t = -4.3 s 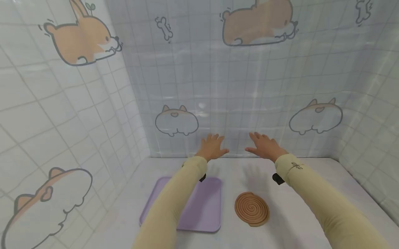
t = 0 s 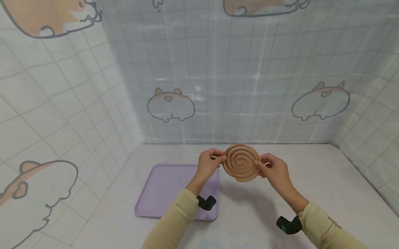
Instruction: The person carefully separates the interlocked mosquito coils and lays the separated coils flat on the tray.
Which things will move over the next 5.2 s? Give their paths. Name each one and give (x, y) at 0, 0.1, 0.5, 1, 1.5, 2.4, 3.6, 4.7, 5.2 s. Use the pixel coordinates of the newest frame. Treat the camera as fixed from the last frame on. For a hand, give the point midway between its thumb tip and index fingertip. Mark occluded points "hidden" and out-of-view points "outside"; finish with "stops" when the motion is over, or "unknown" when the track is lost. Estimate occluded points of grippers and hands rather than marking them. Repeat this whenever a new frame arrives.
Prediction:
brown spiral mosquito coil: (241, 163) (241, 162) (242, 160) (243, 157) (242, 155) (241, 156) (238, 156) (234, 152) (235, 151)
brown spiral mosquito coil: (242, 163) (242, 162) (243, 160) (243, 156) (242, 155) (241, 154) (238, 155) (234, 150) (235, 150)
right hand: (250, 162) (251, 161) (253, 159) (254, 153) (253, 153) (251, 151) (251, 150) stops

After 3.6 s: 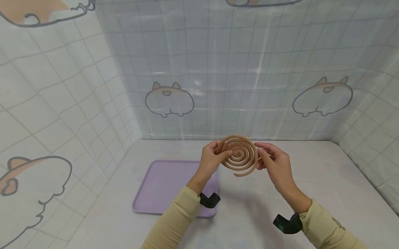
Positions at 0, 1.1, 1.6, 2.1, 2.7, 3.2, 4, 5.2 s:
left hand: (226, 149) (221, 146) (223, 146) (223, 146) (223, 145) (222, 140) (247, 163) (228, 144)
right hand: (252, 148) (249, 150) (249, 147) (242, 146) (242, 146) (239, 150) stops

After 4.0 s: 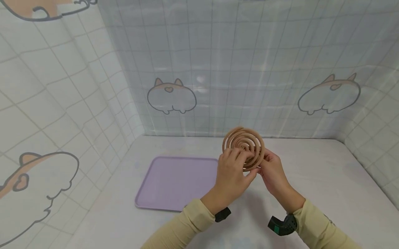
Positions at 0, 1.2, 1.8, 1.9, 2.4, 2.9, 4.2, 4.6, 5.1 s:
brown spiral mosquito coil: (243, 147) (242, 151) (244, 153) (245, 153) (246, 153) (247, 149) (230, 140) (225, 143) (223, 145)
brown spiral mosquito coil: (244, 147) (244, 151) (245, 153) (246, 153) (248, 153) (249, 149) (257, 144) (252, 146) (251, 148)
left hand: (251, 164) (232, 144) (232, 146) (231, 146) (227, 145) (246, 148) (213, 138) (207, 138) (202, 139)
right hand: (246, 151) (245, 153) (246, 154) (247, 154) (248, 153) (249, 150) (259, 146) (265, 147) (263, 149)

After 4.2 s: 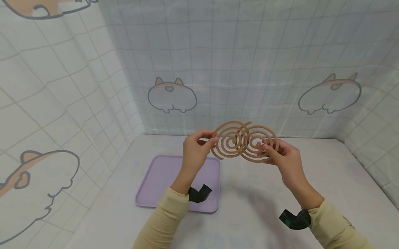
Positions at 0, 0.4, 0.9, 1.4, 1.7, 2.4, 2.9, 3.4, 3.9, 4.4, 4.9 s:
brown spiral mosquito coil: (230, 140) (225, 143) (223, 144) (215, 143) (192, 149) (162, 171) (161, 177) (162, 178) (162, 176) (158, 178) (158, 178)
brown spiral mosquito coil: (257, 143) (252, 146) (251, 148) (256, 147) (261, 148) (260, 149) (255, 148) (248, 149) (219, 164) (197, 180) (195, 183)
left hand: (213, 137) (207, 137) (203, 139) (193, 139) (174, 145) (152, 175) (154, 192) (155, 194) (160, 187) (176, 179) (178, 186)
right hand: (259, 145) (265, 146) (263, 149) (270, 148) (276, 150) (275, 152) (270, 151) (260, 152) (229, 164) (204, 177) (202, 179)

